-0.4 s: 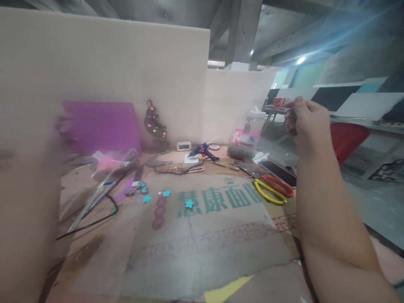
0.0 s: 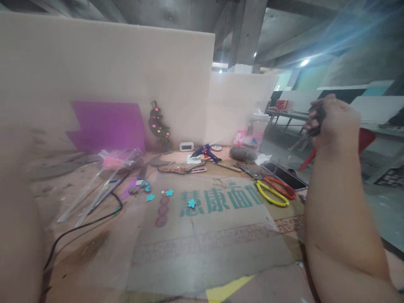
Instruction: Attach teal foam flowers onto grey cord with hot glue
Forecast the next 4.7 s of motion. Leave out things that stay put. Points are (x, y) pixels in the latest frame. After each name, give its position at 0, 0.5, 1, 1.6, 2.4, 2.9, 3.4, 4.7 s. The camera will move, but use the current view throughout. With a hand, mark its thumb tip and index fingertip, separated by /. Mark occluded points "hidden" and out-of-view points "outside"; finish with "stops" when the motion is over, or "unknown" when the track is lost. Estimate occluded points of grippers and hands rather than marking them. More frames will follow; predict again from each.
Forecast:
loose bundle of grey cord: (316, 120) (293, 73) (263, 137) (248, 168) stops
single length of grey cord: hidden (217, 179) (217, 179) (197, 153) (190, 130) (180, 113) (196, 164) hidden
right hand: (329, 96)/(314, 104) (316, 26)/(291, 50) unknown

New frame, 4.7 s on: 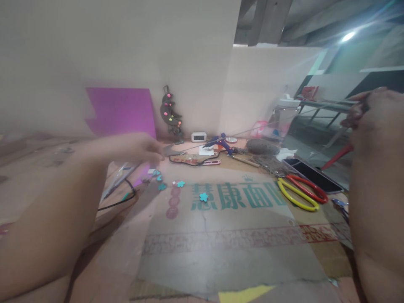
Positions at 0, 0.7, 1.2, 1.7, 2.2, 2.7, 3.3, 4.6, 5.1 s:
blue hot glue gun: (219, 142) (219, 142) (219, 142) (219, 142) (219, 141) (217, 138) (231, 132) (210, 173) (209, 178)
teal foam flower: (204, 197) (204, 197) (204, 197) (207, 197) (204, 191) (202, 187) hidden (208, 184) (206, 189)
single length of grey cord: hidden (208, 170) (227, 170) (233, 167) (228, 167) (228, 167) (228, 167) hidden hidden

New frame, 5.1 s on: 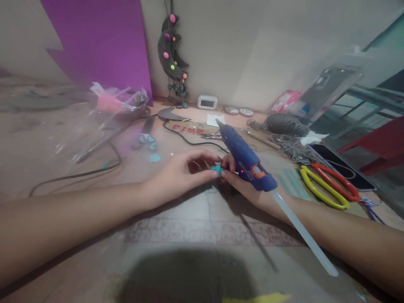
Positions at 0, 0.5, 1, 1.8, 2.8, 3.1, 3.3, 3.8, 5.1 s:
blue hot glue gun: (243, 155) (249, 148) (245, 152) (246, 152) (243, 153) (243, 157) (243, 157) (244, 154) (245, 151)
left hand: (221, 173)/(219, 164) (212, 159)/(216, 169) (216, 167)/(214, 171) (216, 166)/(214, 160) (220, 170)/(214, 176) (221, 179)/(213, 181) (219, 176)/(215, 181) (216, 171)/(215, 167) (209, 162)/(207, 167)

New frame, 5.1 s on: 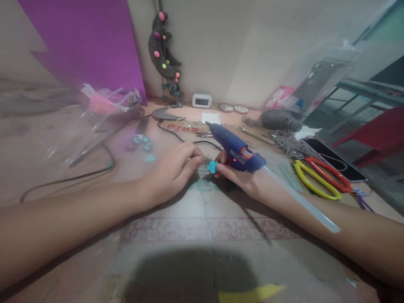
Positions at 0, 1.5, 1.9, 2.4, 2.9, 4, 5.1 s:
blue hot glue gun: (234, 147) (229, 156) (232, 149) (231, 152) (231, 150) (233, 147) (227, 157)
left hand: (203, 160)/(201, 165) (210, 175)/(205, 179) (204, 175)/(209, 176) (210, 173)/(206, 179) (208, 168)/(209, 172) (193, 148)/(192, 162) (206, 168)/(203, 173)
right hand: (216, 166)/(221, 165) (214, 174)/(219, 169) (216, 168)/(220, 165) (215, 170)/(219, 168) (216, 168)/(220, 166) (217, 164)/(221, 160) (214, 174)/(216, 170)

